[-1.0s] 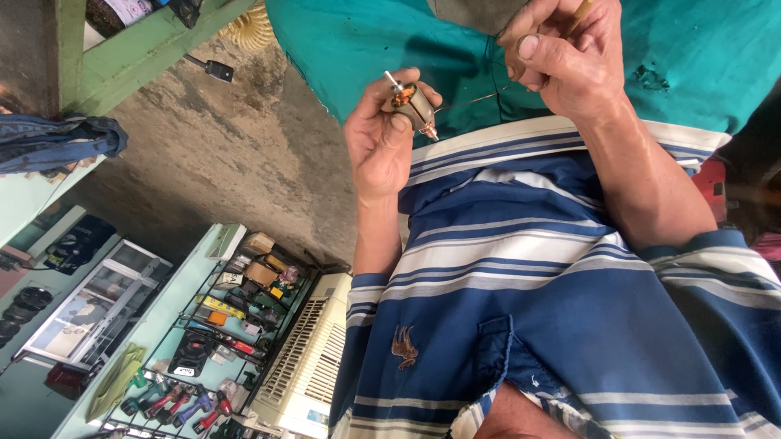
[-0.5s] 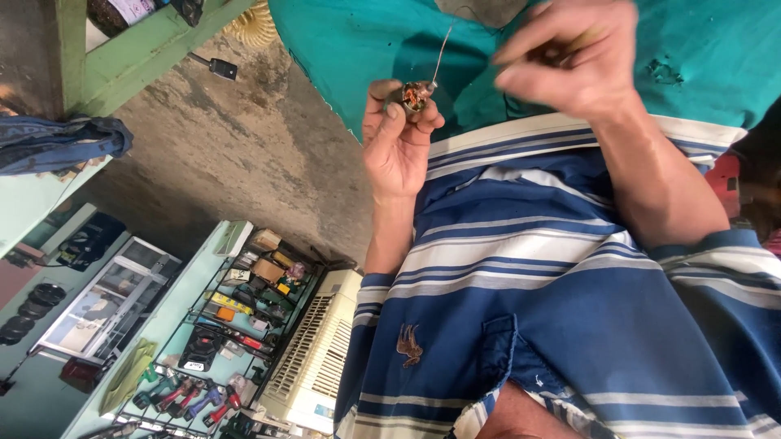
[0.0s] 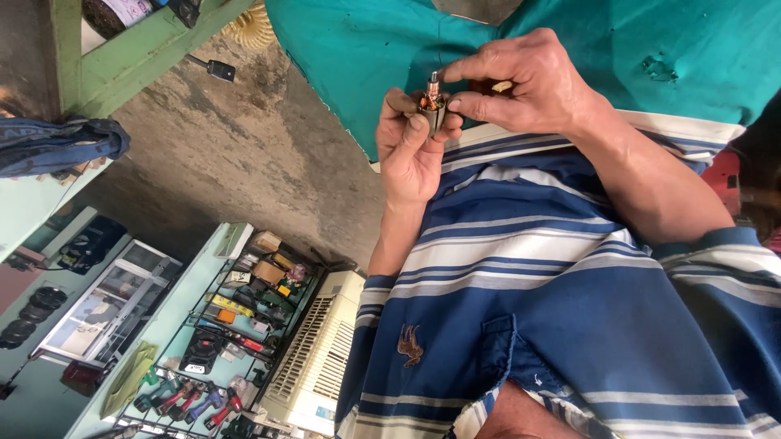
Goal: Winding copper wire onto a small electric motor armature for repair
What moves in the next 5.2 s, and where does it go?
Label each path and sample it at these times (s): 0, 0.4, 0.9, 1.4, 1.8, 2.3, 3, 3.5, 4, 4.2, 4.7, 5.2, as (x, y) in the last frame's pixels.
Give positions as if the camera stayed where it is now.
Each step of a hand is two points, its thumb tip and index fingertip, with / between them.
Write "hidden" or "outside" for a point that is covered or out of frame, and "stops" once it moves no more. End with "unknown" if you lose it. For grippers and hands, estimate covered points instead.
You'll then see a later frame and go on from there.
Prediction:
small wooden stick tool: (502, 87) (503, 82) (505, 82) (505, 84) (509, 79) (499, 95) (502, 81) stops
thin copper wire: (433, 39) (427, 26) (378, 40) (363, 42) (377, 37) (370, 42) (397, 46) (390, 45) (390, 40) (384, 35) (402, 38) (412, 37)
left hand: (420, 117)/(415, 111) (441, 129)/(416, 90) (455, 126)/(419, 97) (461, 130)/(420, 109) (458, 131)/(421, 105) (450, 132)/(416, 110) (446, 146)/(415, 116) (449, 144)/(416, 115) (449, 141)/(414, 113) (450, 140)/(413, 113) (446, 138)/(421, 109) (440, 138)/(422, 110)
right hand: (449, 103)/(442, 74) (451, 102)/(443, 75) (450, 113)/(440, 91) (451, 116)/(441, 95) (449, 116)/(447, 100) (446, 118)/(440, 102) (445, 125)/(461, 110) stops

